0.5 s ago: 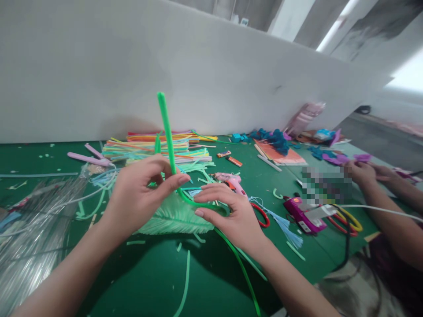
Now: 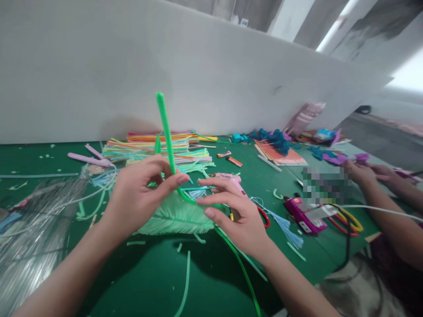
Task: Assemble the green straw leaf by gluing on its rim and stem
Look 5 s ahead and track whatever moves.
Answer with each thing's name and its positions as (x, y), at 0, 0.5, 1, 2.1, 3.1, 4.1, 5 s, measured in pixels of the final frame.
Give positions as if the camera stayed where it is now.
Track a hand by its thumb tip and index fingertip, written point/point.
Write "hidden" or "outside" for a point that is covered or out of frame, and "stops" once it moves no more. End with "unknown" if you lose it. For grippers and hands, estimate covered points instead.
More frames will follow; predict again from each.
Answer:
right hand: (203, 210)/(198, 201) (213, 217)/(212, 215) (208, 209)/(203, 211) (203, 207)/(204, 205) (209, 206)/(211, 206) (221, 193)/(222, 198) (246, 197)/(246, 211)

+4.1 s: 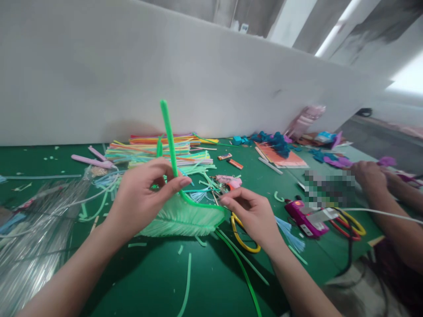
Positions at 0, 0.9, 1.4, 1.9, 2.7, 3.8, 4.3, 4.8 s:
right hand: (222, 195)/(223, 201) (247, 199)/(247, 213) (208, 211)/(210, 209) (214, 208)/(212, 207) (215, 209)/(206, 207) (233, 196)/(230, 198) (232, 203)/(249, 210) (227, 203)/(232, 202)

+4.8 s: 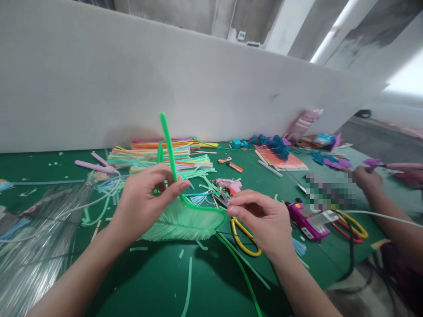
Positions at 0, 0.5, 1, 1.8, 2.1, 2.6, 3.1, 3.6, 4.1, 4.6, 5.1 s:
green pipe-cleaner leaf with dark green rim: (178, 220) (178, 220) (179, 220) (179, 220) (180, 221) (181, 224) (178, 232) (172, 232) (175, 183) (142, 182) (148, 180)
left hand: (185, 181)/(179, 191) (185, 181)/(179, 191) (186, 180)/(180, 190) (187, 182)/(178, 192) (187, 181)/(179, 192) (188, 182)/(180, 192) (180, 179)/(172, 190) (181, 179)/(173, 190) (142, 165)/(129, 140) (160, 210)/(147, 189) (160, 211)/(160, 207)
right hand: (226, 206)/(230, 205) (255, 200)/(249, 231) (215, 211)/(217, 202) (211, 214)/(216, 215) (213, 220)/(221, 220) (216, 227)/(220, 224) (217, 245)/(217, 232) (209, 233)/(213, 230) (221, 209)/(218, 209) (201, 244)/(202, 236) (180, 238)/(175, 240)

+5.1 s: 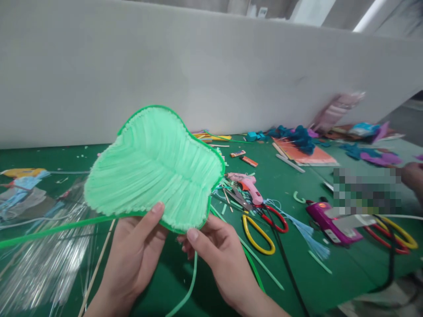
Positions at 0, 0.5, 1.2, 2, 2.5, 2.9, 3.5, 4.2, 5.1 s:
green pipe-cleaner leaf with dark green rim: (156, 171) (157, 168) (161, 170) (161, 171) (162, 176) (166, 182) (161, 206) (173, 223) (173, 231)
left hand: (168, 201)/(168, 198) (166, 208)/(159, 193) (173, 215)/(157, 193) (174, 214)/(163, 203) (177, 212)/(165, 185) (181, 225)/(170, 186) (143, 215)/(136, 213) (169, 193)/(166, 194) (170, 195)/(169, 194)
right hand: (186, 228)/(182, 230) (185, 228)/(182, 228) (204, 230)/(212, 238) (211, 224)/(201, 222) (197, 233)/(194, 222) (208, 234)/(194, 227) (185, 230)/(180, 220) (185, 203)/(185, 203) (186, 199)/(182, 200)

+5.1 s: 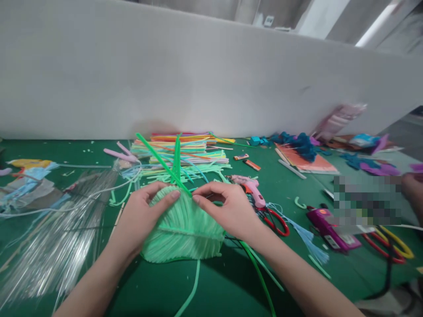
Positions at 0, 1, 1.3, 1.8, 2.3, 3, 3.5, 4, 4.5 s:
green pipe-cleaner leaf with dark green rim: (182, 227) (186, 193) (167, 187) (161, 179) (184, 191) (195, 205) (196, 203) (198, 201) (198, 200)
pink hot glue gun: (249, 187) (249, 187) (249, 187) (249, 187) (249, 187) (247, 184) (267, 163) (251, 162) (241, 162)
right hand: (195, 197)/(191, 198) (200, 176)/(205, 185) (197, 170)/(187, 177) (205, 238)/(191, 190) (220, 188)/(213, 193) (248, 191)/(259, 192) (263, 175)/(275, 167) (254, 174)/(262, 163) (248, 173)/(252, 163)

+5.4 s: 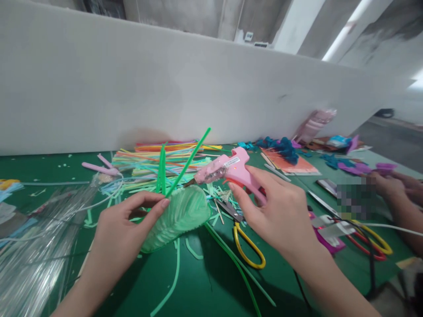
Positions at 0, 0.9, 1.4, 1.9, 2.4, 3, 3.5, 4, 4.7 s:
green pipe-cleaner leaf with dark green rim: (176, 217) (179, 217) (180, 216) (179, 216) (180, 216) (184, 219) (180, 218) (183, 216) (188, 215)
pink hot glue gun: (229, 172) (241, 172) (240, 173) (244, 175) (245, 178) (248, 194) hidden hidden (247, 168)
left hand: (168, 202)/(163, 204) (170, 201)/(161, 203) (167, 202)/(159, 202) (166, 203)/(157, 202) (166, 202)/(157, 201) (172, 205)/(168, 207) (171, 207)/(171, 208) (175, 206)/(171, 207) (174, 206)/(171, 191)
right hand: (236, 184)/(240, 170) (245, 185)/(248, 178) (238, 186)/(243, 178) (244, 188)/(246, 181) (247, 191)/(247, 184) (246, 188)/(256, 195) (212, 176)/(195, 179) (218, 179)/(208, 184) (220, 186)/(210, 185)

